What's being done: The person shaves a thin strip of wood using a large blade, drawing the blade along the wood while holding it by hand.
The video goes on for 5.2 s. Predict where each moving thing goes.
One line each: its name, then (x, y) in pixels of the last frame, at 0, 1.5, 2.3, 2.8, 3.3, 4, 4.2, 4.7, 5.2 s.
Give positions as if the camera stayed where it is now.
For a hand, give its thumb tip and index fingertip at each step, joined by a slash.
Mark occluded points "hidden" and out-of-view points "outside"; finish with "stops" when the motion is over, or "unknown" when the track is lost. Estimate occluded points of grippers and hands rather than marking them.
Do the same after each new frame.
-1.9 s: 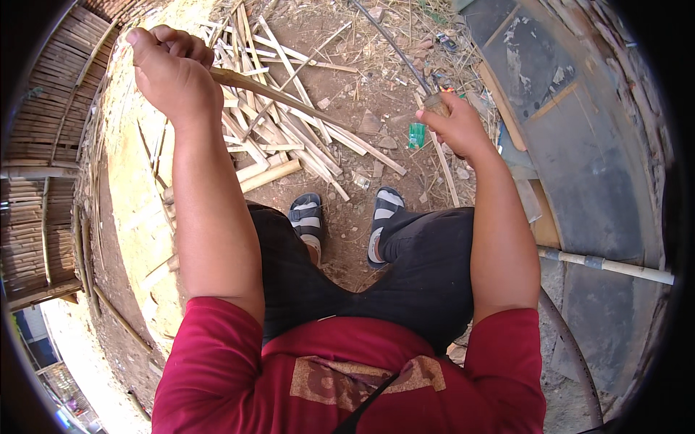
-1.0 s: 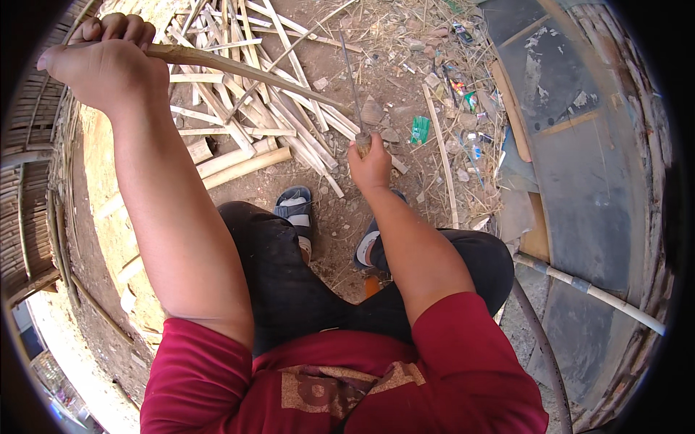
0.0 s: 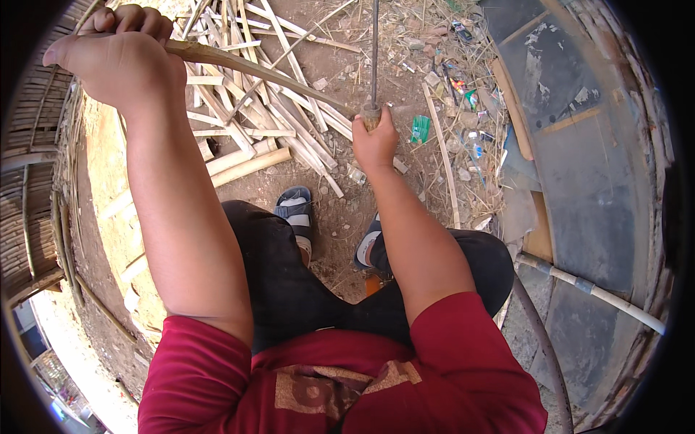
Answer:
machete with wooden handle: (374, 76) (364, 85) (367, 106) (367, 98) (367, 81) (360, 137) (363, 84) (358, 134) (362, 109)
right hand: (356, 119)/(370, 108) (348, 131)/(361, 121) (356, 145)/(364, 140) (355, 142)/(366, 136) (352, 126)/(361, 117) (357, 172)/(366, 167) (350, 129)/(360, 121) (357, 172)/(366, 168) (357, 152)/(365, 145)

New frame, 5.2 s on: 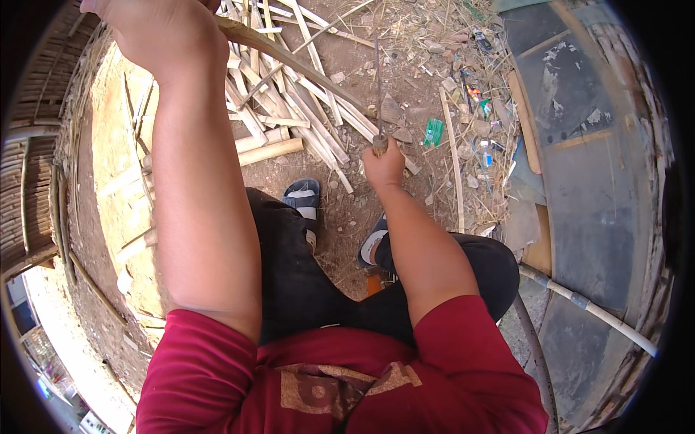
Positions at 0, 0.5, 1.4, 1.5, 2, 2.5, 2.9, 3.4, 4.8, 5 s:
machete with wooden handle: (379, 106) (379, 111) (387, 86) (372, 136) (378, 113) (371, 131) (397, 89) (469, 1) (388, 103) (395, 86)
long thin bamboo strip: (274, 50) (286, 47) (276, 58) (282, 55) (277, 54) (279, 51) (261, 54) (251, 55) (286, 150) (282, 151)
right hand: (370, 149)/(378, 142) (366, 139)/(370, 142) (366, 137)/(376, 128) (370, 163)/(381, 158) (368, 155)/(377, 151) (364, 158)/(372, 153) (365, 122)/(370, 123) (411, 52)/(413, 35) (448, 142)/(445, 120) (453, 141)/(450, 113)

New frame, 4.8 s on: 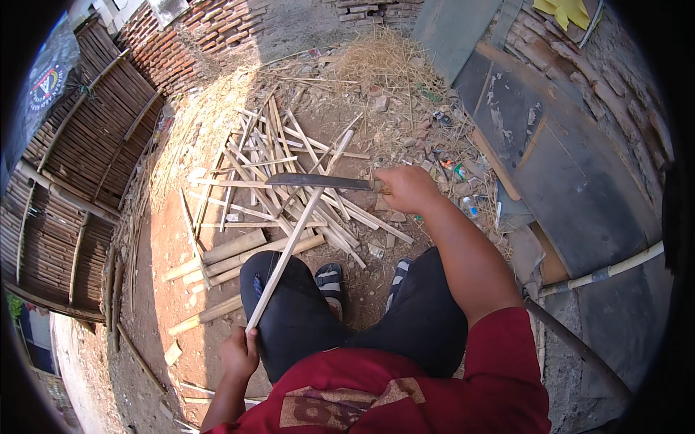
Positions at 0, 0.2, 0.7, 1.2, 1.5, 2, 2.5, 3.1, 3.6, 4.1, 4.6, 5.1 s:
machete with wooden handle: (345, 183) (348, 173) (334, 188) (316, 226) (322, 199) (366, 134) (339, 182) (375, 148) (330, 204) (365, 144) (365, 147) (355, 157)
long thin bamboo strip: (301, 225) (300, 227) (301, 224) (301, 226) (302, 225) (301, 230) (305, 235) (307, 231) (301, 238) (303, 239) (300, 242) (301, 236)
left hand: (253, 327)/(246, 339) (256, 331)/(248, 341) (255, 332)/(249, 340) (256, 332)/(249, 339) (257, 331)/(248, 336) (256, 337)/(247, 341) (255, 338)/(246, 341) (255, 341)/(246, 345) stops
right hand: (388, 194)/(382, 182) (394, 193)/(387, 177) (388, 203)/(378, 183) (373, 211)/(368, 199) (373, 206)/(369, 195) (399, 179)/(401, 161) (390, 196)/(388, 183) (406, 184)/(408, 161) (385, 203)/(379, 186) (395, 184)/(395, 163) (383, 181)/(396, 165) (385, 197)/(390, 183)

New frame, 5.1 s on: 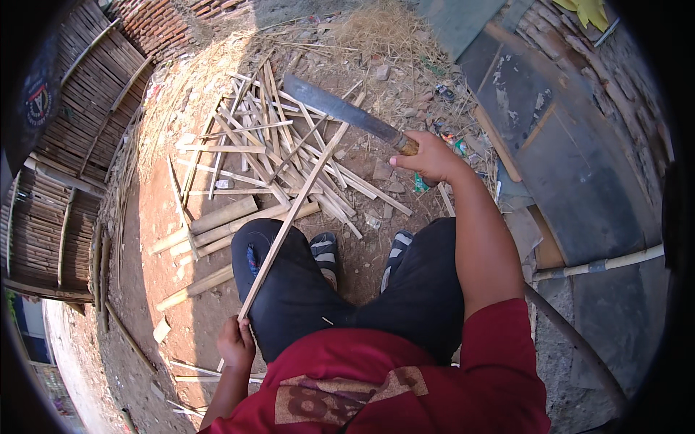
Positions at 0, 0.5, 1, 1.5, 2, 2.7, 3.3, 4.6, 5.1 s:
machete with wooden handle: (363, 120) (351, 133) (330, 142) (352, 125) (323, 160) (321, 157) (303, 203) (329, 187) (346, 146)
long thin bamboo strip: (298, 203) (297, 205) (295, 199) (295, 197) (292, 197) (293, 197) (298, 174) (305, 206) (303, 199)
left hand: (245, 320)/(241, 320) (243, 319)/(240, 320) (242, 319)/(241, 327) (243, 318)/(242, 328) (244, 319)/(242, 330) (242, 320)/(240, 330) (240, 302)/(240, 314) (250, 320)/(251, 335) (248, 313)/(249, 328)
right hand: (393, 164)/(397, 150) (392, 165)/(394, 146) (374, 170)/(377, 144) (379, 166)/(384, 154) (371, 183)/(370, 167) (366, 187)/(368, 171) (362, 198)/(357, 173) (382, 175)/(380, 159) (388, 166)/(384, 151)

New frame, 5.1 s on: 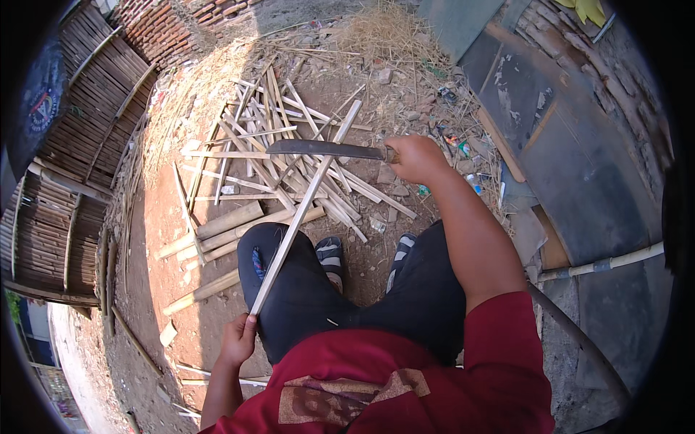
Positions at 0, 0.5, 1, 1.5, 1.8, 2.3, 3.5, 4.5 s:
machete with wooden handle: (346, 150) (378, 111) (328, 157) (324, 190) (329, 179) (342, 146) (350, 140) (333, 175)
right hand: (389, 169)/(385, 154) (408, 147)/(412, 132) (384, 174)/(379, 158) (382, 177)/(379, 162) (384, 177)/(382, 163) (386, 166)/(386, 152) (393, 162)/(394, 150) (392, 168)/(388, 151)

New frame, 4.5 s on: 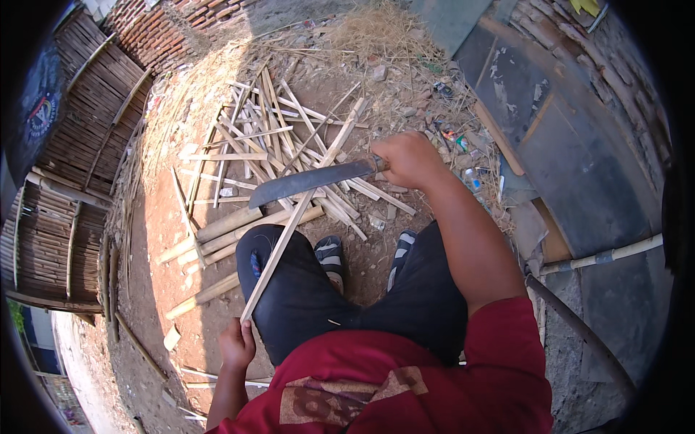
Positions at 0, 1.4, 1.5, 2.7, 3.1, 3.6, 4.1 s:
machete with wooden handle: (333, 174) (363, 113) (367, 111) (329, 148) (324, 152) (308, 188) (330, 167)
long thin bamboo strip: (302, 205) (287, 214) (289, 214) (295, 198) (293, 199) (295, 207) (302, 204)
right hand: (393, 166)/(388, 149) (397, 147)/(407, 133) (395, 147)/(407, 133) (371, 169)/(381, 153) (372, 175)/(379, 148) (368, 184)/(367, 166) (382, 178)/(380, 162)

